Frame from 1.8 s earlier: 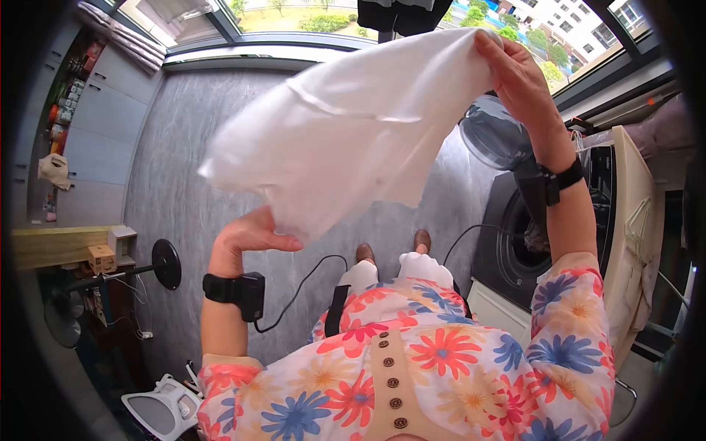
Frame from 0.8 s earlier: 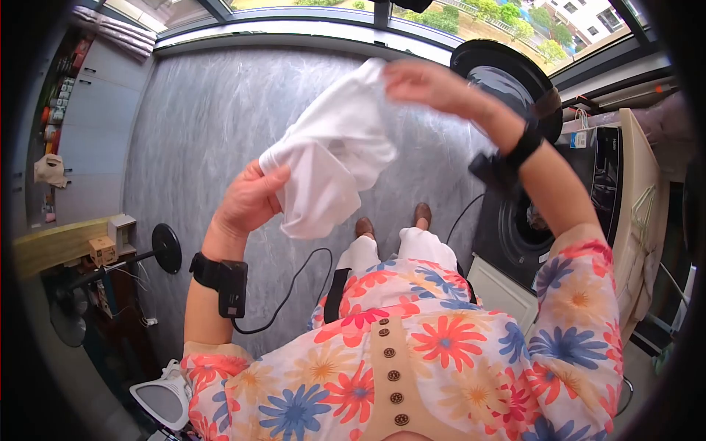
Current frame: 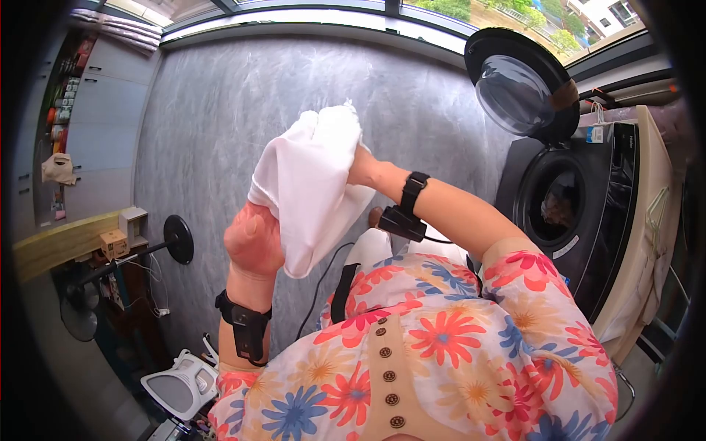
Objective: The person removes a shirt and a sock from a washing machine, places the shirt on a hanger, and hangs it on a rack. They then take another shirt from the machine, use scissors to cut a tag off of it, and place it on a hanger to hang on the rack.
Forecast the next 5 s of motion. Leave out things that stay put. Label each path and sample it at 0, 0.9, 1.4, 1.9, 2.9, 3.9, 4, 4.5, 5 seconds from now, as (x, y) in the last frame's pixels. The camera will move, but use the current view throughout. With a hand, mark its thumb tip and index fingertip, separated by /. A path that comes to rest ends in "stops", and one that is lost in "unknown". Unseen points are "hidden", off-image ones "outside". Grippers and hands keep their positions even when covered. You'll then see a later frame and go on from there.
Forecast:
small white shirt: (312, 182) (306, 194) (315, 197) (328, 164) (340, 149) (368, 118) (375, 118) (365, 136) (349, 120)
left hand: (254, 219)/(288, 158) (244, 224)/(267, 160) (258, 229)/(279, 159) (217, 200)/(231, 163) (221, 179)/(239, 129) (235, 156)/(243, 138) (249, 165)/(256, 141) (232, 153)/(234, 156) (287, 110)/(291, 120)
right hand: (322, 163)/(315, 156) (356, 181)/(352, 164) (351, 189)/(337, 171) (464, 81)/(451, 82) (501, 74)/(471, 72) (511, 15)/(500, 18) (508, 6)/(496, 8) (469, 55)/(456, 63) (447, 76)/(443, 75)

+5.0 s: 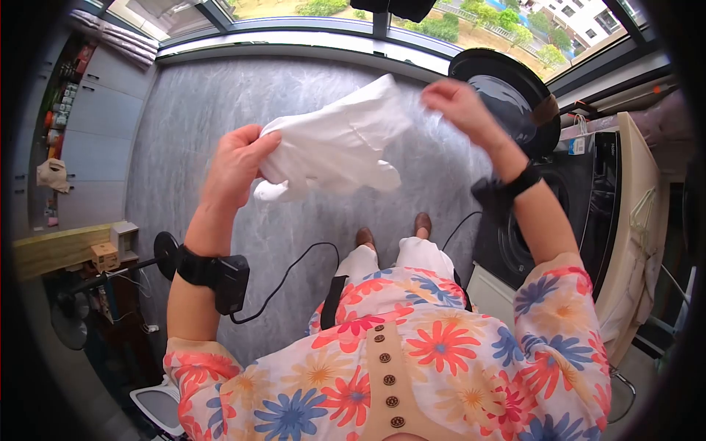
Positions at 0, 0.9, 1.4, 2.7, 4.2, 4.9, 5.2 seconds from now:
small white shirt: (333, 143) (356, 139) (358, 158) (553, 201) (559, 180) (456, 212) (358, 181)
light blue clothes hanger: hidden hidden hidden (652, 310) (660, 311) (622, 140) (609, 340)
left hand: (278, 133)/(281, 143) (301, 93)/(315, 93) (277, 101)/(274, 119) (475, 166)/(482, 166) (546, 151)/(545, 146) (478, 111)/(457, 123) (224, 121)/(227, 119)
right hand: (425, 100)/(421, 99) (387, 131)/(393, 109) (415, 131)/(422, 136) (595, 190)/(591, 181) (666, 324)/(663, 320) (616, 90)/(610, 133) (488, 39)/(484, 74)

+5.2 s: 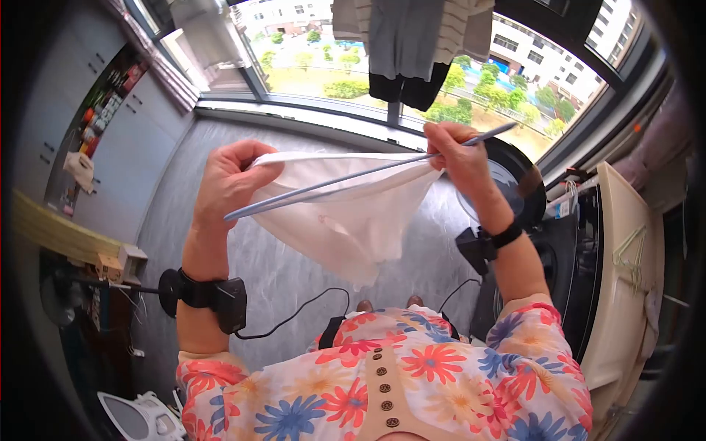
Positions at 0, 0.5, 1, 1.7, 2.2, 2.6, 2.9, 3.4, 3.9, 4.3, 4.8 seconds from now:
small white shirt: (347, 209) (364, 204) (388, 216) (385, 234) (365, 233) (329, 267) (315, 277) (258, 310) (212, 302) (182, 288) (194, 340)
light blue clothes hanger: (370, 171) (391, 173) (410, 179) (401, 210) (371, 183) (289, 242) (278, 271) (196, 303) (164, 295) (152, 298) (145, 328)
left hand: (282, 164)/(282, 164) (279, 201)/(281, 191) (294, 187)/(298, 180) (335, 236)/(329, 229) (282, 231)/(277, 232) (268, 256)/(263, 255) (250, 285)/(245, 284) (218, 296)/(225, 293) (166, 290)/(173, 289) (148, 299)/(158, 299) (139, 331)/(152, 335)
right hand: (429, 126)/(431, 149) (460, 136)/(461, 159) (468, 158)/(477, 178) (417, 202)/(428, 211) (457, 198)/(456, 195) (435, 211)/(420, 197) (388, 233)/(386, 228) (245, 294)/(251, 288) (225, 319)/(221, 325) (203, 305)/(198, 304) (172, 286)/(161, 293)

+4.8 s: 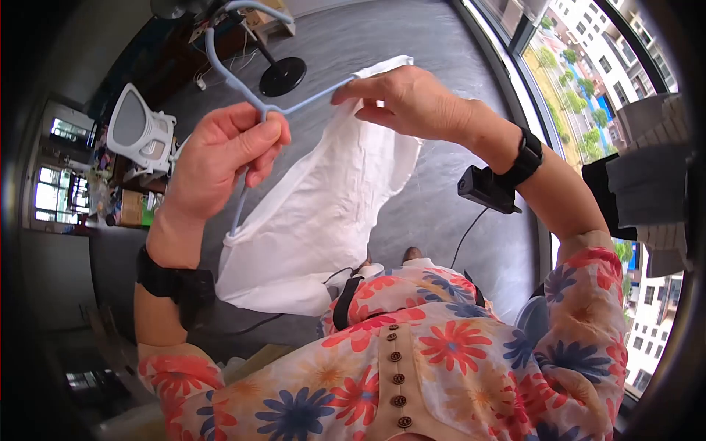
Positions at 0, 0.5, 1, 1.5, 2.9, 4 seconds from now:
small white shirt: (325, 198) (307, 204) (273, 193) (198, 220) (108, 231) (87, 270)
light blue clothes hanger: (274, 116) (249, 123) (238, 149) (169, 184) (101, 245) (81, 287)
left hand: (273, 121)/(283, 142) (260, 135)/(266, 145) (265, 176)/(272, 172) (185, 201)/(192, 195) (103, 237)/(107, 238) (83, 283)/(84, 284)
right hand: (359, 113)/(339, 103) (346, 120)/(352, 121) (302, 121)/(300, 120) (206, 173)/(206, 165) (106, 218)/(106, 220) (83, 234)/(84, 235)

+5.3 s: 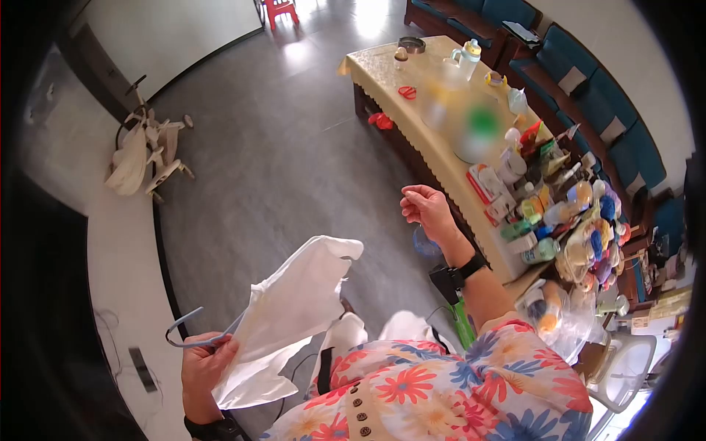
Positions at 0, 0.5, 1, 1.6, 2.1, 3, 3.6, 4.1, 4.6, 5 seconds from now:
small white shirt: (281, 320) (268, 136) (285, 93) (302, 52) (335, 87) outside outside hidden hidden hidden
light blue clothes hanger: (215, 342) (216, 140) (239, 81) (283, 46) (309, 76) (504, 427) outside hidden hidden hidden
red-handled scissors: (410, 93) (410, 93) (410, 87) (372, 68) (344, 132) outside outside hidden hidden hidden
left hand: (233, 343)/(231, 340) (224, 141)/(221, 146) (246, 86)/(245, 87) (287, 48)/(290, 51) (313, 85)/(326, 81) outside/(497, 436) outside unknown
right hand: (408, 190)/(403, 190) (394, 98)/(394, 98) (403, 89)/(414, 89) (355, 73)/(370, 64) (330, 140)/(353, 118) outside unknown

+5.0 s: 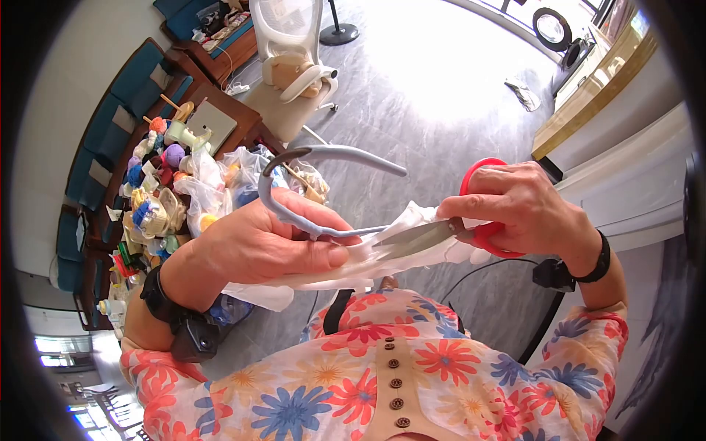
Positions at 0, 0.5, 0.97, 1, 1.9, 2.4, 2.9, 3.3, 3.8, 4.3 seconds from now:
small white shirt: (362, 259) (353, 249) (357, 249) (357, 249) (367, 247) (372, 243) (367, 243) (363, 240) stops
light blue clothes hanger: (322, 232) (321, 224) (328, 225) (328, 224) (339, 218) (345, 217) (342, 217) stops
red-handled scissors: (456, 225) (446, 218) (440, 221) (440, 221) (448, 221) (449, 222) (445, 223) (440, 220) stops
left hand: (344, 259)/(356, 243) (341, 251)/(356, 238) (348, 251)/(363, 236) (349, 249)/(363, 237) (360, 251)/(375, 232) (366, 250)/(382, 231) (357, 249)/(380, 229) (352, 243)/(369, 226) stops
right hand: (475, 228)/(444, 212) (460, 221)/(435, 202) (455, 222)/(428, 203) (455, 222)/(428, 204) (460, 221)/(436, 204) (461, 221)/(438, 202) (458, 223)/(433, 206) (455, 218)/(430, 201) stops

